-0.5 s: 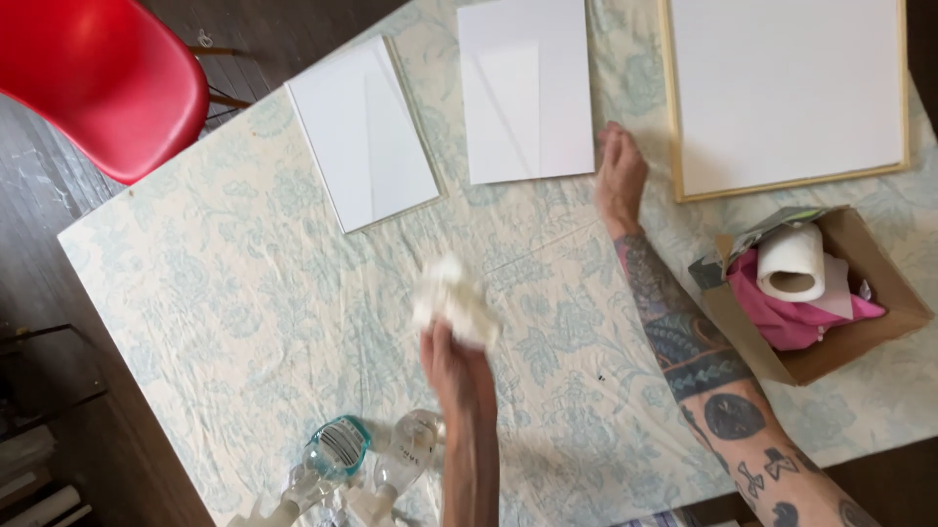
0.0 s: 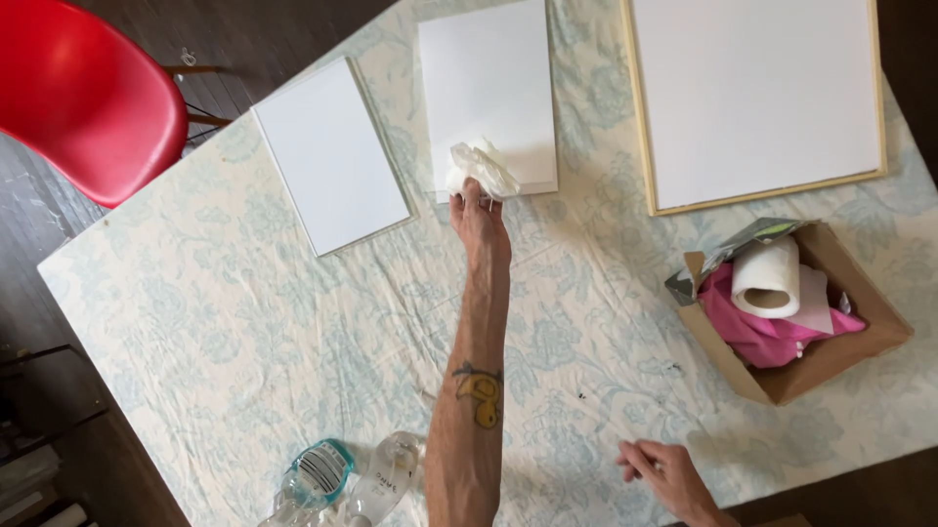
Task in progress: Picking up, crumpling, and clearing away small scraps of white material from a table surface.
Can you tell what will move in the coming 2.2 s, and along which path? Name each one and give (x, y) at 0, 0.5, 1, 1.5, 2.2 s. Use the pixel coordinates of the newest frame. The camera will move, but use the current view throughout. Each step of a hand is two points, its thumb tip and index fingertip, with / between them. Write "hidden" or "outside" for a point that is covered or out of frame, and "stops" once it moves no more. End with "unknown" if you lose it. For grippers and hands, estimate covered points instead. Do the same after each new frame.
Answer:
large crumpled white paper towel: (481, 170) (484, 183) (598, 438) (515, 494) outside
left hand: (472, 182)/(466, 174) (473, 194)/(477, 191) (575, 455)/(570, 434) outside outside
right hand: (625, 447)/(616, 463) (651, 453)/(637, 465) (601, 464)/(595, 434) (518, 521)/(519, 491) outside

